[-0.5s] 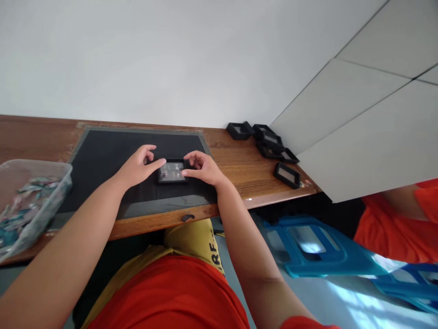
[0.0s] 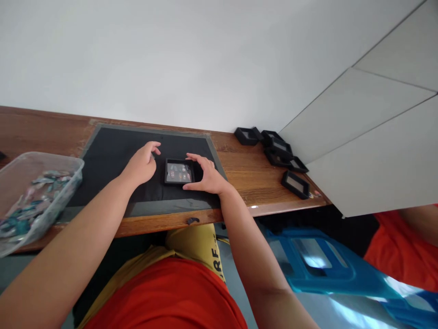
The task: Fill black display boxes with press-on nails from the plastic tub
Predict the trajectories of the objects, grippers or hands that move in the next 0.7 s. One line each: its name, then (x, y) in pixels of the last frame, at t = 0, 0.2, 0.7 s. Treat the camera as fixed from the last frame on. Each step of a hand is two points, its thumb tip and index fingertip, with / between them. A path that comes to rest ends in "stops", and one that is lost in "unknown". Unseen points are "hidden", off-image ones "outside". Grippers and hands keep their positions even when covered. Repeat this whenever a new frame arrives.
black display box filled with nails: (179, 172) (186, 166) (188, 157)
left hand: (151, 159)/(160, 146) (152, 158)/(164, 152) (175, 166)/(168, 137)
right hand: (183, 188)/(185, 154) (186, 178)/(192, 149) (191, 166)/(199, 143)

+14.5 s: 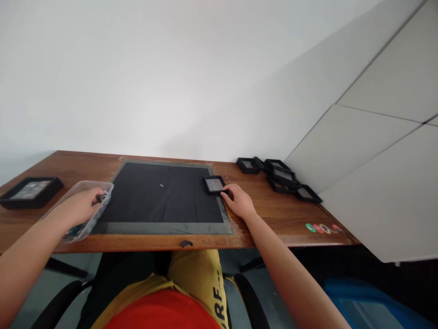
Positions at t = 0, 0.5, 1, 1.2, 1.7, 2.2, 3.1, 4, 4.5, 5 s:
black hinged display box with clear window: (214, 185) (214, 184) (217, 187) (205, 182) (184, 170) (181, 175) (185, 180) (181, 179) (185, 175) (186, 177)
left hand: (102, 199)/(103, 196) (109, 186)/(101, 192) (139, 186)/(138, 186) (180, 188)/(178, 184) (184, 178)/(183, 180) (181, 176)/(176, 171) (190, 191)/(186, 172) (189, 192)/(177, 176) (187, 191)/(176, 164) (187, 197)/(181, 171)
right hand: (222, 192)/(222, 190) (222, 193)/(222, 191) (222, 189)/(224, 192) (216, 174)/(215, 182) (197, 156)/(199, 176) (197, 159)/(194, 181) (188, 165)/(189, 178) (189, 188)/(189, 180) (196, 174)/(193, 167) (200, 163)/(199, 158)

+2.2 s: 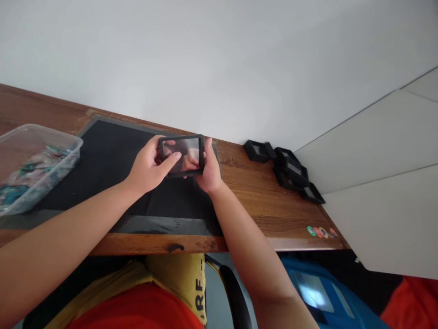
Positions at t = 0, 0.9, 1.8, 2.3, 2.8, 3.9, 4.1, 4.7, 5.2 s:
black hinged display box with clear window: (181, 155) (187, 163) (180, 159) (187, 155) (189, 157) (189, 170) (184, 177) (180, 180) (180, 180)
small grey-green press-on nail: (148, 162) (148, 162) (148, 162) (148, 162) (148, 162) hidden hidden (177, 155) (175, 161)
left hand: (179, 154)/(173, 145) (190, 178)/(187, 149) (187, 177)/(173, 152) (185, 177)/(174, 134) (185, 186)/(180, 145) (152, 152)/(149, 156) (160, 147)/(157, 150) (179, 161)/(176, 151) (180, 165)/(176, 155)
right hand: (209, 133)/(198, 164) (195, 139)/(190, 160) (188, 171)/(190, 162) (202, 153)/(199, 144) (210, 140)/(209, 131) (197, 149)/(193, 144) (187, 156)/(186, 148) (175, 165)/(176, 154) (175, 167)/(175, 162)

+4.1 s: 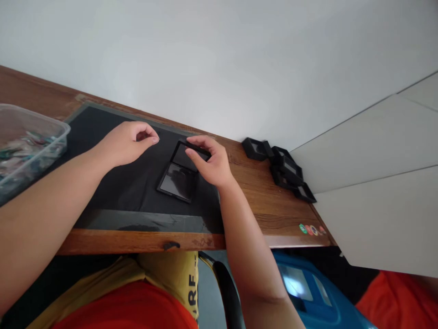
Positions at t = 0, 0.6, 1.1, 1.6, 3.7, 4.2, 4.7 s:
small grey-green press-on nail: hidden (176, 148) (174, 155) hidden hidden hidden (174, 170)
left hand: (158, 139)/(155, 142) (179, 154)/(175, 145) (180, 159)/(175, 148) (168, 131)/(164, 137) unknown
right hand: (187, 149)/(186, 141) (174, 158)/(175, 147) (174, 161)/(174, 156) (167, 164)/(171, 161) (184, 151)/(182, 154) (176, 157)/(173, 158) (176, 160)/(175, 160)

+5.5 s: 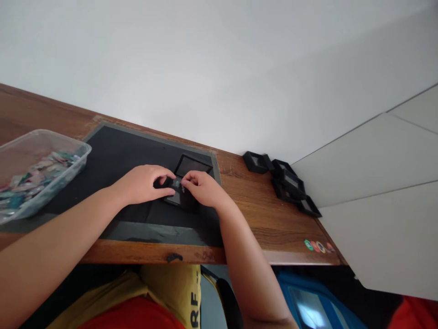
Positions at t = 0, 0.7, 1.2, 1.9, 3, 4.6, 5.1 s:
right hand: (183, 182)/(182, 187) (183, 197)/(180, 186) (186, 195)/(180, 186) (183, 195)/(179, 185) (180, 188)/(179, 180) (174, 177)/(175, 182) (174, 177)/(176, 181)

